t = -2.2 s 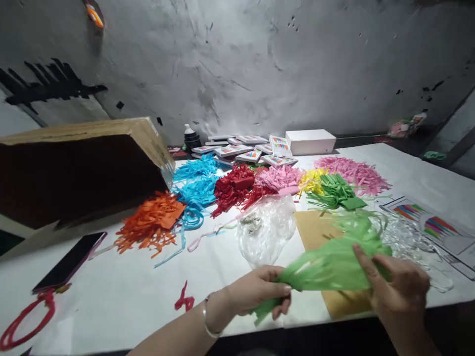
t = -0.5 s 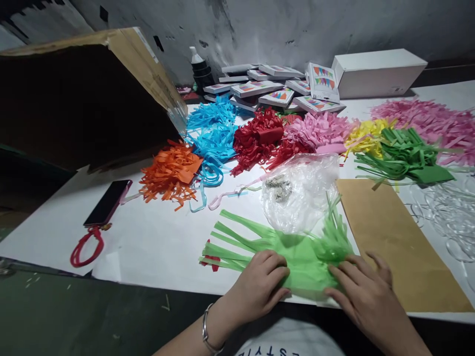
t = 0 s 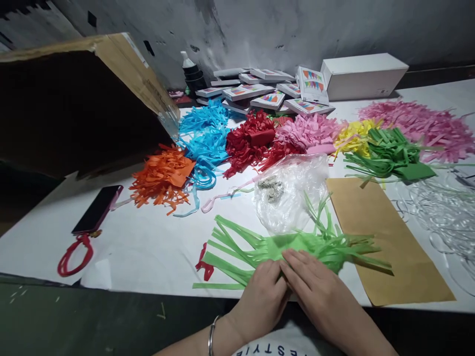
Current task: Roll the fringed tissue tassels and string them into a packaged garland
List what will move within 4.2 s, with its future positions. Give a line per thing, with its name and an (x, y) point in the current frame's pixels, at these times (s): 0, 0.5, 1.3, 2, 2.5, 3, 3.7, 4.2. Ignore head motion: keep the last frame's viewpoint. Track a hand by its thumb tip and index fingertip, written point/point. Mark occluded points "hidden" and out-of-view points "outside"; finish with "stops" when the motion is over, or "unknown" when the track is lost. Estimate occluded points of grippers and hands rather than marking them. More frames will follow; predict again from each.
light green fringed tissue tassel: (291, 251) (296, 257) (292, 262) (286, 258) (284, 250) stops
left hand: (287, 284)/(293, 280) (290, 293)/(292, 278) (285, 293)/(288, 281) (268, 251)/(268, 258) (269, 242)/(266, 248) (273, 256)/(278, 256) (265, 249)/(263, 254) (270, 252)/(268, 247)
right hand: (300, 284)/(282, 267) (341, 270)/(328, 253) (316, 286)/(304, 284) (302, 250)/(307, 263) (302, 256)/(293, 252) (292, 260)/(287, 260) (299, 243)/(302, 255) (294, 256)/(287, 257)

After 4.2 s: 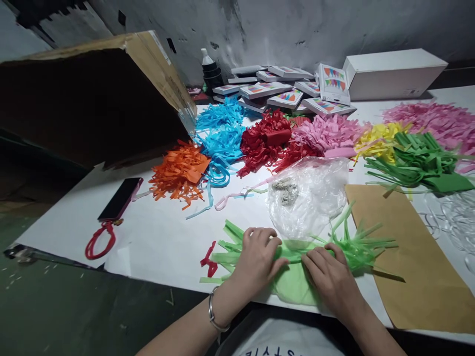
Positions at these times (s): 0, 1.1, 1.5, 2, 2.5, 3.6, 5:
light green fringed tissue tassel: (294, 255) (293, 257) (290, 256) (295, 258) (297, 257) (342, 254) (320, 237)
left hand: (283, 256)/(281, 250) (278, 253)/(279, 257) (282, 255)/(283, 262) (285, 256)/(282, 261) (280, 252)/(280, 257) (297, 268)/(306, 269) (309, 216)/(314, 209)
right hand: (309, 263)/(301, 263) (311, 259)/(305, 262) (298, 259)/(296, 264) (315, 265)/(307, 266) (314, 253)/(314, 261) unknown

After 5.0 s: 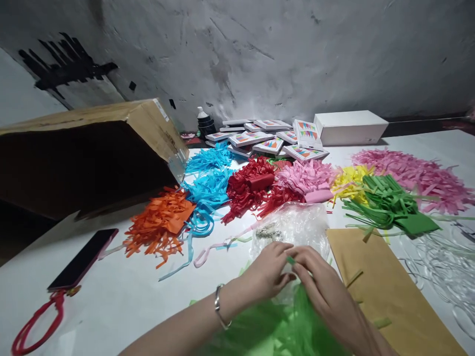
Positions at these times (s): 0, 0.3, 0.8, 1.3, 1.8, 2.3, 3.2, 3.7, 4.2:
light green fringed tissue tassel: (304, 307) (317, 303) (321, 314) (319, 304) (322, 300) (319, 306) (310, 327) (292, 351) (206, 266)
light green fringed tissue tassel: (263, 331) (263, 331) (263, 331) (263, 331) (263, 331) (263, 331) (263, 331) (263, 331) (273, 338)
right hand: (299, 263)/(293, 274) (319, 243)/(312, 248) (327, 261)/(324, 264) (317, 244)/(314, 248) (321, 251)/(317, 255) (320, 255)/(317, 266) (324, 306)/(319, 320) outside outside

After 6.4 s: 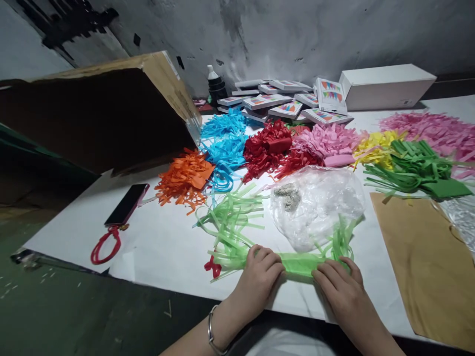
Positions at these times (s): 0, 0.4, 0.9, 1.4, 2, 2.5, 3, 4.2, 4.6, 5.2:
light green fringed tissue tassel: (298, 265) (294, 259) (293, 262) (297, 265) (293, 264) (300, 271) (303, 269) (303, 289) (320, 272) (327, 252)
left hand: (282, 268)/(285, 273) (276, 253)/(275, 260) (283, 262)/(288, 264) (276, 262)/(278, 268) (283, 264)/(286, 267) (284, 264)/(283, 269) (287, 262)/(286, 269) (314, 282)/(313, 273) (308, 233)/(311, 237) (320, 208)/(327, 207)
right hand: (324, 276)/(311, 277) (315, 250)/(316, 260) (300, 265)/(294, 265) (323, 268)/(317, 270) (301, 265)/(297, 271) (323, 280)/(313, 277) (323, 273)/(316, 275) unknown

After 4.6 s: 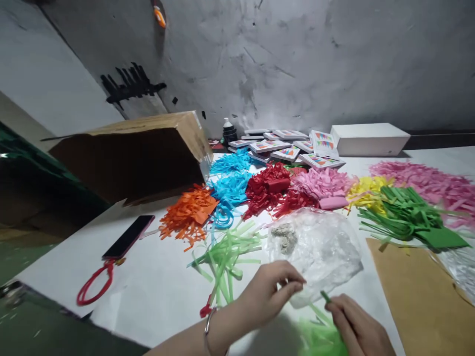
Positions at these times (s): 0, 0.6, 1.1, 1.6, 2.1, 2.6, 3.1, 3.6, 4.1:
light green fringed tissue tassel: (321, 334) (335, 295) (329, 299) (312, 339) outside outside outside outside outside
left hand: (303, 283)/(307, 288) (319, 253)/(325, 252) (327, 267)/(318, 260) (320, 301)/(310, 287) (313, 326)/(303, 313) (314, 338)/(301, 323) (313, 339)/(301, 322) (312, 340)/(299, 323) (319, 344)/(311, 339)
right hand: (328, 305)/(324, 316) (338, 262)/(334, 272) (330, 281)/(320, 282) (319, 312)/(315, 327) (318, 342)/(312, 350) outside/(307, 350) outside/(307, 339) outside/(309, 354) outside/(309, 344)

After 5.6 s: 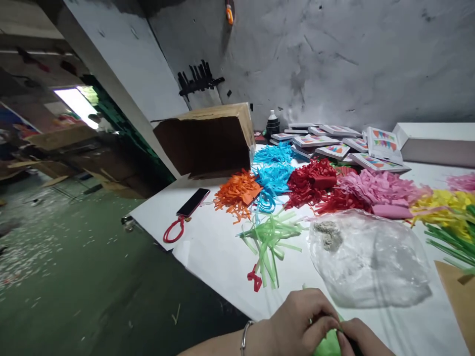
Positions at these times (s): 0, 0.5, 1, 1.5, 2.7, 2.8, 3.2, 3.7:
light green fringed tissue tassel: (328, 341) (273, 248) (268, 230) stops
yellow fringed tissue stack: (445, 210) (445, 210) (445, 210) (449, 195) (343, 285) (311, 282) (307, 288) (305, 279)
left hand: (333, 327)/(338, 331) (253, 224)/(251, 218) (412, 256)/(429, 260) (451, 224)/(454, 219) (334, 251)/(323, 265) (308, 249)/(303, 264) (294, 243)/(299, 249) (290, 244)/(316, 252)

